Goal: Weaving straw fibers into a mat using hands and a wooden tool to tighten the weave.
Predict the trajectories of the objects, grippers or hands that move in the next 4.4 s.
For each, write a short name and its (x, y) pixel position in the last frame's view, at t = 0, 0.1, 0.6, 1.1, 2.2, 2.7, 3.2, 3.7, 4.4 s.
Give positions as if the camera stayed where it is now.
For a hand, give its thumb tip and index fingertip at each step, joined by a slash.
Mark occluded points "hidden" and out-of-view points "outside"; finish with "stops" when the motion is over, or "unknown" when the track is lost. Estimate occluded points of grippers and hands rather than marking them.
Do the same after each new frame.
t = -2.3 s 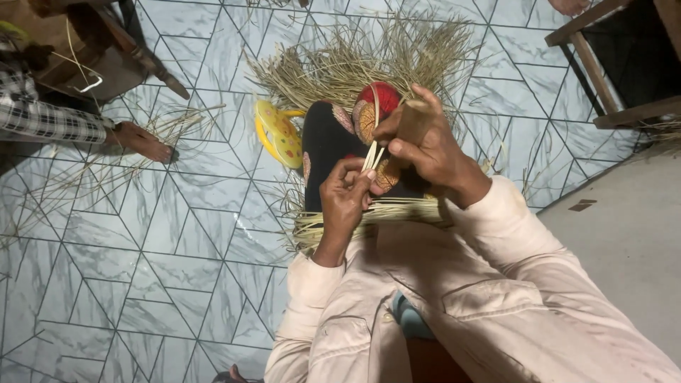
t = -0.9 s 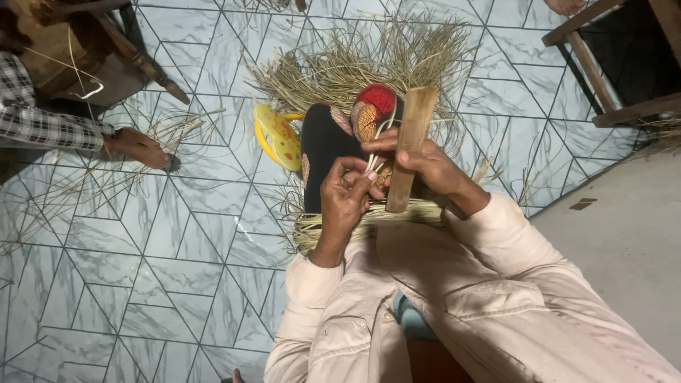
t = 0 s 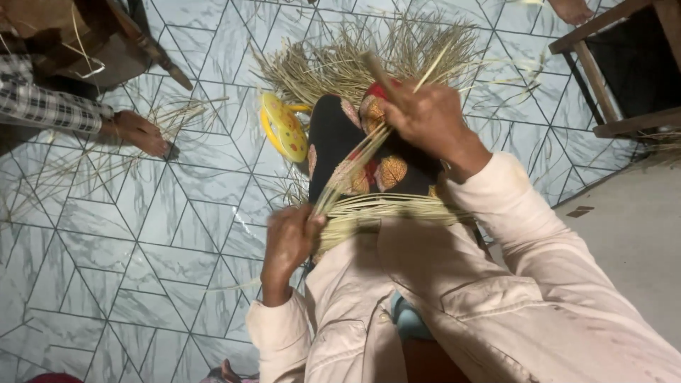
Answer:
flat wooden stick tool: (398, 101) (381, 139) (362, 134) (395, 92) (410, 80) (429, 103) (394, 140) (374, 129) (424, 57)
few long pale straw strands: (362, 154) (363, 156) (370, 140) (358, 147) (370, 149) (353, 155) (356, 138) (378, 160) (381, 131)
left hand: (325, 218)/(319, 213) (360, 198)/(314, 161) (362, 163)/(369, 172) (314, 203)/(308, 190) (337, 200)/(345, 204) (253, 222)/(263, 238) (327, 121)/(350, 115) (383, 152)/(384, 158) (353, 180)/(356, 172)
right hand: (367, 97)/(391, 107) (349, 129)/(370, 130) (335, 146)/(358, 142) (376, 85)/(386, 102) (392, 68)/(392, 26) (412, 104)/(439, 119) (372, 132)/(389, 140) (360, 136)/(380, 134) (410, 50)/(416, 69)

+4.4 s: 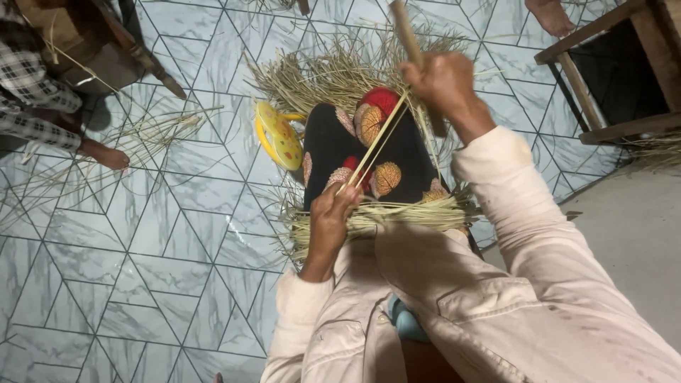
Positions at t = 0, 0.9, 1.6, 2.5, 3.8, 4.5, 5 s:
flat wooden stick tool: (419, 66) (498, 71) (415, 78) (404, 129) (388, 170) (431, 109) (381, 154)
few long pale straw strands: (378, 138) (345, 201) (377, 152) (364, 159) (374, 157) (356, 175) (366, 173)
left hand: (351, 187)/(354, 179) (284, 202)/(288, 201) (359, 191)/(365, 202) (366, 169)/(368, 165) (378, 171)/(369, 167) (326, 204)/(330, 206) (397, 174)/(355, 147)
right hand: (406, 60)/(411, 78) (479, 88)/(494, 84) (387, 75)/(398, 40) (380, 148)/(378, 149) (377, 164)/(385, 162) (414, 104)/(424, 109) (384, 166)/(393, 155)

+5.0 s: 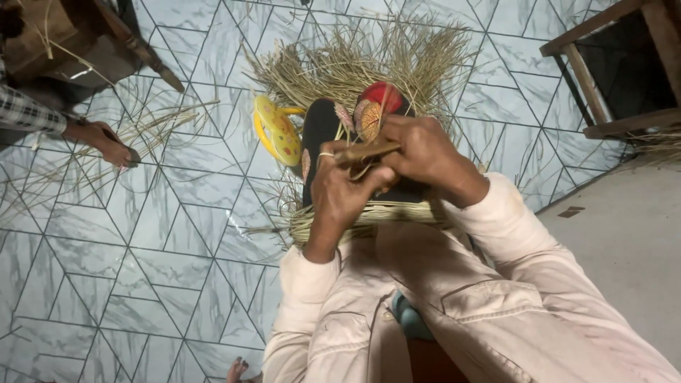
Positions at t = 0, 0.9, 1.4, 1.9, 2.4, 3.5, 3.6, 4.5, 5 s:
flat wooden stick tool: (378, 149) (395, 162) (404, 115) (396, 161) (393, 156) (485, 95) (434, 125) (378, 161) (386, 142)
few long pale straw strands: (362, 168) (357, 148) (366, 168) (349, 170) (359, 148) (335, 154) (348, 157) (338, 156) (338, 145)
left hand: (392, 170)/(351, 142) (369, 147)/(373, 153) (365, 172)/(365, 174) (376, 191)/(373, 194) (354, 156)/(359, 162) (311, 178)/(311, 178) (329, 181)/(324, 173) (352, 158)/(346, 159) (345, 157)/(341, 166)
right hand: (381, 161)/(390, 150) (367, 154)/(367, 146) (393, 107)/(390, 107) (363, 155)/(358, 152) (372, 151)/(377, 142) (479, 85)/(463, 98) (409, 126)/(408, 118) (360, 157)/(359, 145) (372, 134)/(382, 134)

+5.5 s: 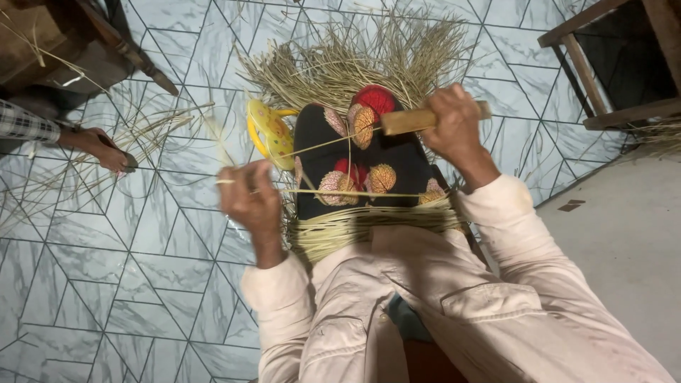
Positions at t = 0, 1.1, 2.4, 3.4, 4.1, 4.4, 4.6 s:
flat wooden stick tool: (434, 117) (473, 73) (436, 88) (394, 131) (401, 131) (379, 132) (377, 137)
few long pale straw strands: hidden (340, 109) (336, 124) (361, 109) (353, 102) (348, 144) (352, 148)
left hand: (269, 161)/(264, 167) (321, 89)/(305, 56) (294, 161)/(288, 160) (353, 163)/(348, 152) (343, 156)/(333, 153) (353, 156)/(338, 152) (359, 162)/(350, 154)
right hand: (428, 121)/(427, 111) (472, 62)/(489, 13) (442, 75)/(433, 30) (365, 149)/(357, 158) (372, 148)/(356, 155) (358, 140)/(340, 131) (355, 148)/(321, 125)

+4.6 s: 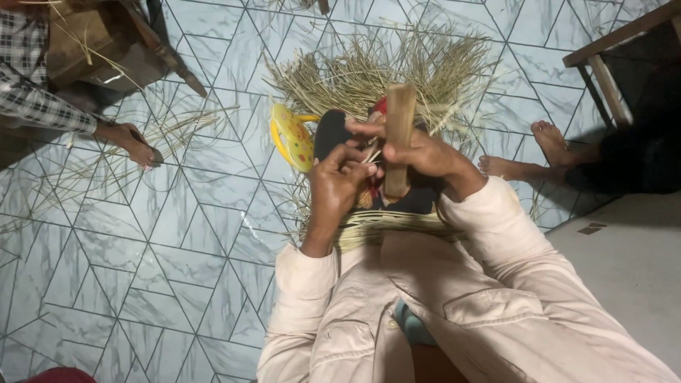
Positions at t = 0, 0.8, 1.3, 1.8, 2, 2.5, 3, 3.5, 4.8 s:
flat wooden stick tool: (398, 141) (396, 106) (367, 136) (427, 76) (438, 73) (378, 141) (399, 96) (466, 81) (496, 154)
few long pale straw strands: (372, 152) (357, 177) (378, 138) (356, 162) (374, 139) (360, 143) (357, 154) (334, 177) (349, 162)
left hand: (378, 166)/(370, 158) (311, 248)/(308, 260) (357, 161)/(364, 165) (282, 232)/(285, 238) (251, 237)/(248, 260) (375, 172)/(377, 179) (345, 194)/(341, 203) (212, 266)/(214, 260) (198, 162)/(186, 147)
right hand: (377, 150)/(345, 128) (381, 96)/(389, 118) (349, 141)/(373, 141) (404, 82)/(426, 90) (419, 68)/(429, 9) (368, 145)/(390, 144) (367, 100)/(387, 100) (451, 70)/(467, 88) (478, 162)/(470, 148)

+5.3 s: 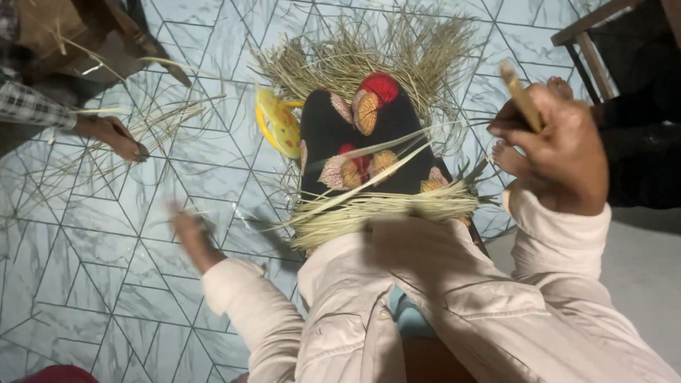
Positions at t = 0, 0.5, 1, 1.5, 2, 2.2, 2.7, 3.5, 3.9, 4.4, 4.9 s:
flat wooden stick tool: (532, 117) (524, 164) (498, 105) (467, 81) (438, 59) (456, 60) (483, 89) (407, 40) (353, 15) (345, 47) (350, 38)
few long pale straw strands: (372, 181) (414, 182) (389, 186) (374, 152) stops
few long pale straw strands: hidden hidden hidden hidden (314, 68) (321, 72) (319, 53) (321, 22) (298, 11) outside (14, 50)
left hand: (123, 231)/(118, 196) (385, 208)/(392, 184) (292, 215)/(292, 205) (288, 170)/(284, 166) (311, 83)/(310, 78) (303, 63)/(304, 50) (275, 30)/(254, 40) outside/(306, 15) outside outside outside
right hand: (502, 122)/(507, 128) (482, 200)/(488, 181) (484, 120)/(477, 112) (373, 133)/(375, 112) (414, 73)/(413, 52) (428, 75)/(425, 57) (457, 104)/(453, 87) (388, 66)/(388, 29) (327, 39)/(315, 10) (328, 53)/(335, 63) (333, 37)/(336, 26)

